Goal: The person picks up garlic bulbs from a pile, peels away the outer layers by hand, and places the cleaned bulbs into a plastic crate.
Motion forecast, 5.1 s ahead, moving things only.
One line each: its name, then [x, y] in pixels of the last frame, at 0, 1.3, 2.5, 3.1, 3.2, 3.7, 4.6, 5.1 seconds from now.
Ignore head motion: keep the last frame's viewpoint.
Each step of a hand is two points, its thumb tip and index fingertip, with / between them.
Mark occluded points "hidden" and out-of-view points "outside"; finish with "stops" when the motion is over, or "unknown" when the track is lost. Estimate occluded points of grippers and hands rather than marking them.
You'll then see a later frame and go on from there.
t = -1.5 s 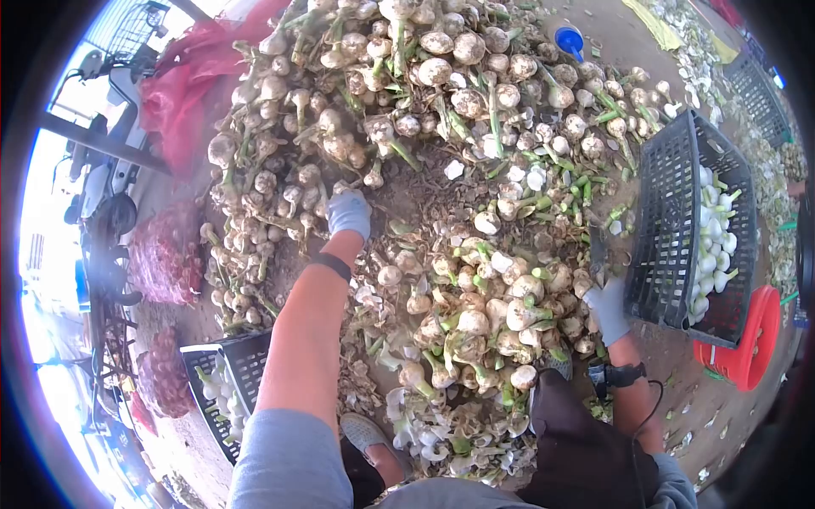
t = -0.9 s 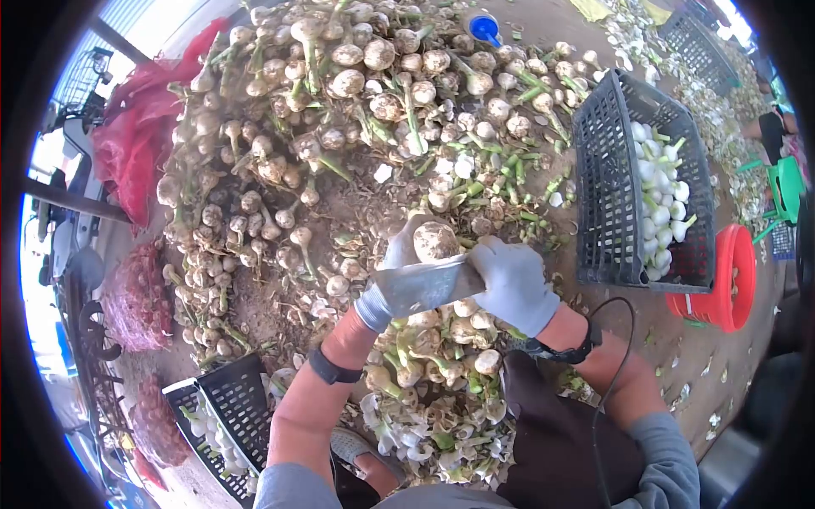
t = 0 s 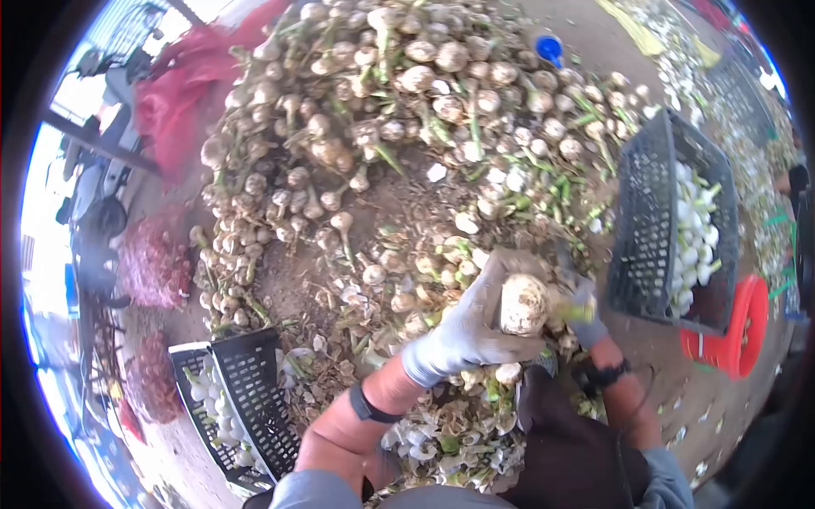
broad steel knife: [564, 263] [546, 255] [469, 294] [517, 287] [490, 320] [563, 266] [571, 251] [555, 245]
large garlic bulb: [523, 304] [491, 250] hidden hidden hidden hidden hidden hidden
garlic bulb: hidden hidden [486, 253] [511, 264] [510, 275] [494, 274] hidden hidden
garlic bulb: [331, 201] [331, 201] [331, 201] [331, 201] [331, 201] [331, 201] [380, 209] [410, 215]
left hand: [526, 328]/[518, 259] [500, 273]/[498, 229] [500, 274]/[486, 231] [522, 307]/[515, 258] [518, 312]/[516, 268] [503, 287]/[499, 243] [366, 220]/[355, 187] [411, 231]/[405, 202]
right hand: [548, 287]/[550, 276] [549, 285]/[556, 279] [509, 295]/[517, 277] [540, 299]/[549, 290] [537, 301]/[547, 292] [541, 295]/[551, 289] [552, 280]/[555, 269] [538, 271]/[542, 266]

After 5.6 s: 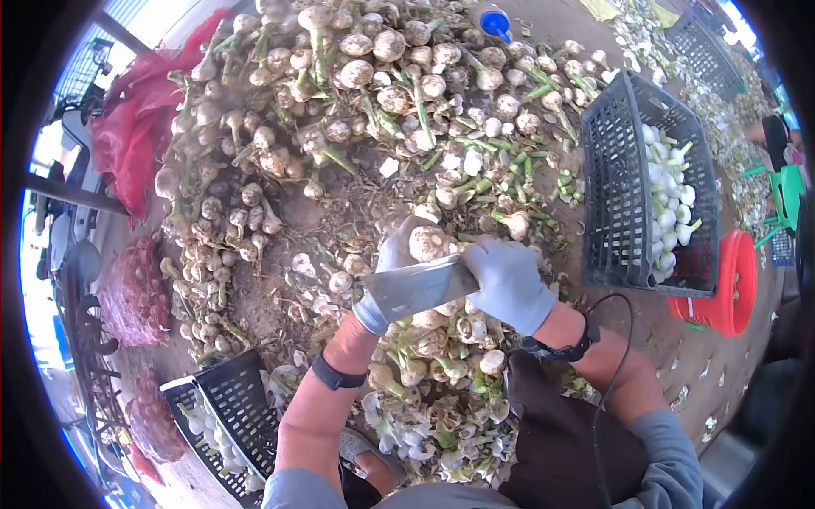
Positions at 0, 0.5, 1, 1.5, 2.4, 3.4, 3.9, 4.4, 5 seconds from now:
broad steel knife: [423, 285] [469, 245] [490, 238] [525, 226] [430, 278] [540, 238] [527, 219] [418, 297] [504, 233]
garlic bulb: [429, 244] [447, 264] [445, 272] [391, 262] hidden hidden hidden hidden hidden
garlic bulb: [313, 188] [313, 188] [313, 188] [309, 182] [426, 249] [453, 299] hidden hidden hidden
garlic bulb: hidden hidden hidden hidden hidden hidden [288, 243] [430, 255] [451, 257]
left hand: [455, 257]/[438, 227] [472, 285]/[465, 252] [463, 307]/[460, 243] [321, 203]/[323, 179] [450, 260]/[432, 230] [434, 305]/[428, 239] [292, 252]/[283, 235] [444, 259]/[435, 236] [454, 268]/[451, 230]
right hand: [468, 280]/[472, 259] [486, 263]/[494, 249] [497, 273]/[500, 268] [510, 258]/[516, 252] [470, 283]/[477, 267] [521, 272]/[523, 260] [508, 257]/[516, 254] [465, 290]/[467, 274] [502, 270]/[511, 261]

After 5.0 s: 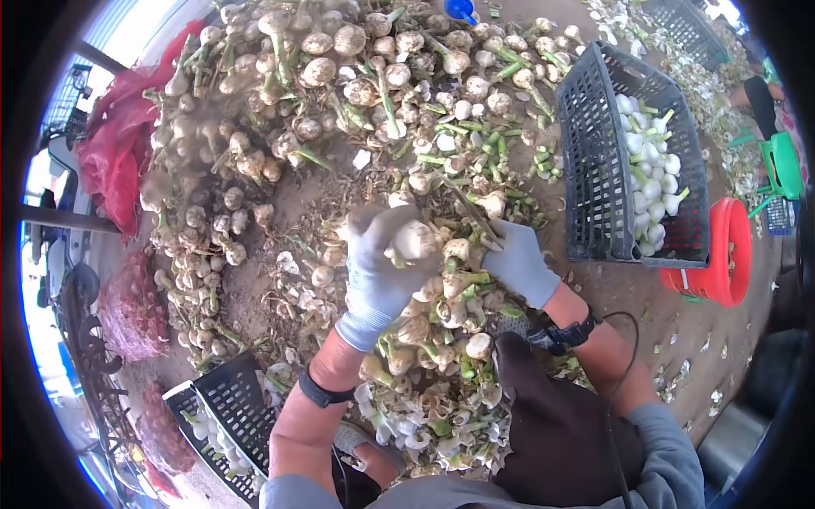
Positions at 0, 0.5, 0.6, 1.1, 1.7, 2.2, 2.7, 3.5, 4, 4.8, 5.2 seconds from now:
broad steel knife: [474, 214] [481, 269] [480, 309] [521, 206] [409, 241] [381, 291] [463, 227] [468, 205] [384, 270] [474, 230] [467, 252]
garlic bulb: [414, 241] [379, 264] [384, 262] hidden hidden hidden hidden hidden hidden hidden hidden
garlic bulb: [234, 253] [234, 253] [234, 253] [234, 253] [316, 234] [390, 244] [370, 245] hidden hidden hidden hidden
garlic bulb: hidden hidden hidden hidden [241, 242] [241, 242] [241, 242] [275, 225] [378, 229] [391, 261] [403, 257]
left hand: [420, 252]/[410, 213] [365, 269]/[374, 274] [379, 264]/[389, 274] [233, 263]/[253, 264] [335, 252]/[314, 215] [408, 261]/[405, 236] [404, 260]/[381, 219] [290, 234]/[275, 210] [415, 243]/[402, 218] [404, 270]/[411, 257] [415, 275]/[434, 268]
right hand: [474, 251]/[484, 241] [473, 268]/[480, 263] [468, 262]/[473, 259] [496, 245]/[500, 233] [425, 257]/[427, 244] [421, 265]/[430, 253] [461, 260]/[468, 247] [450, 245]/[462, 242] [425, 268]/[429, 245] [476, 250]/[479, 241] [482, 250]/[486, 244]

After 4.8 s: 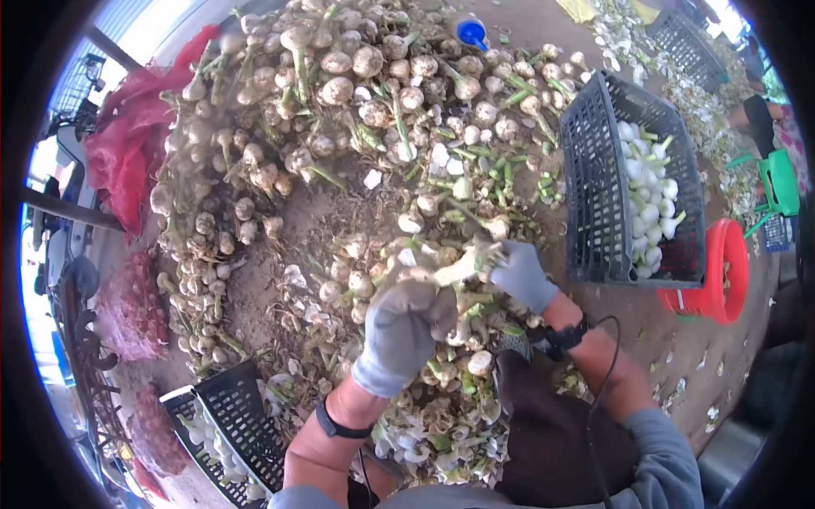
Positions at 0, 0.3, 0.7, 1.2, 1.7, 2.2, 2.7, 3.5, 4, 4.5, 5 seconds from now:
broad steel knife: [481, 252] [475, 273] [511, 228] [476, 243] [411, 284] [465, 243] [466, 283] [513, 273] stops
garlic bulb with green stem: [273, 227] [273, 227] [298, 229] [350, 234] [414, 251] [396, 267] [396, 315] [523, 451] hidden hidden hidden
left hand: [421, 287]/[427, 276] [430, 292]/[447, 287] [292, 238]/[278, 207] [355, 246]/[355, 221] [434, 275]/[423, 242] [422, 287]/[404, 244] [394, 336]/[407, 288] [528, 439]/[504, 427] unknown
right hand: [482, 271]/[485, 263] [488, 271]/[492, 266] [492, 258]/[495, 248] [459, 266]/[464, 257] [443, 278]/[448, 264] [470, 285]/[478, 275] [480, 301]/[492, 300] [574, 433]/[522, 417] unknown

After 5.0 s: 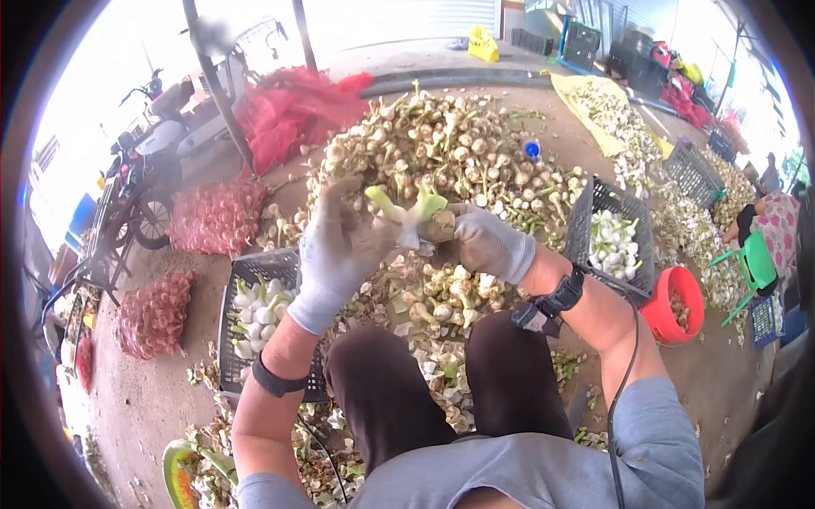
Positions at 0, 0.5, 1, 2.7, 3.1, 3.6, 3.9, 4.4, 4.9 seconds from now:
garlic bulb with green stem: [405, 229] [422, 235] [442, 247] hidden hidden hidden hidden hidden hidden
small garlic bulb: hidden hidden hidden hidden hidden [410, 295] [446, 278] [452, 265] [451, 270]
left hand: [379, 233]/[361, 199] [402, 243]/[409, 236] [421, 264]/[430, 264] [432, 286]/[426, 270] [457, 275]/[468, 283] [410, 301]/[410, 286] [447, 287]/[440, 271] [456, 277]/[448, 260] [455, 281]/[447, 266]
right hand: [426, 227]/[412, 230] [478, 235]/[485, 241] [454, 251]/[456, 238] [488, 256]/[486, 257] [463, 272]/[462, 265] [456, 278]/[453, 275] [450, 276]/[449, 271] [465, 252]/[452, 258] [461, 262]/[454, 266]

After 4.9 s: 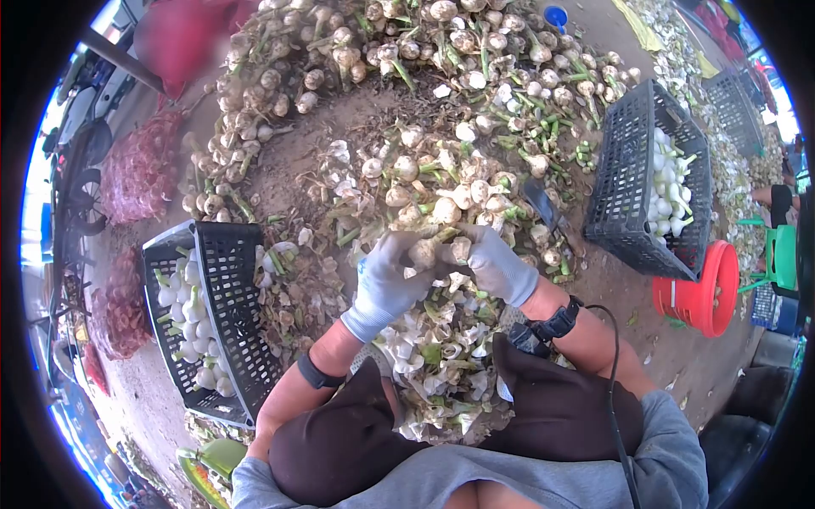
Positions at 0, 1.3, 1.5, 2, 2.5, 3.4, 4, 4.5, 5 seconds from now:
small garlic bulb: [424, 253] [407, 245] [411, 253] [399, 234] [395, 263] [409, 256] [404, 261] [625, 176] hidden
left hand: [432, 271]/[416, 242] [404, 254]/[389, 225] [403, 261]/[402, 253] [373, 260]/[372, 243] [396, 264]/[406, 240] [394, 255]/[397, 229] [401, 257]/[402, 227] [377, 253]/[362, 226] [395, 277]/[381, 252]
right hand: [443, 243]/[428, 244] [440, 251]/[424, 250] [447, 233]/[440, 222] [429, 265]/[422, 224] [438, 217]/[433, 204] [439, 253]/[439, 233] [486, 210]/[471, 200] [602, 205]/[599, 170] [457, 254]/[443, 252]

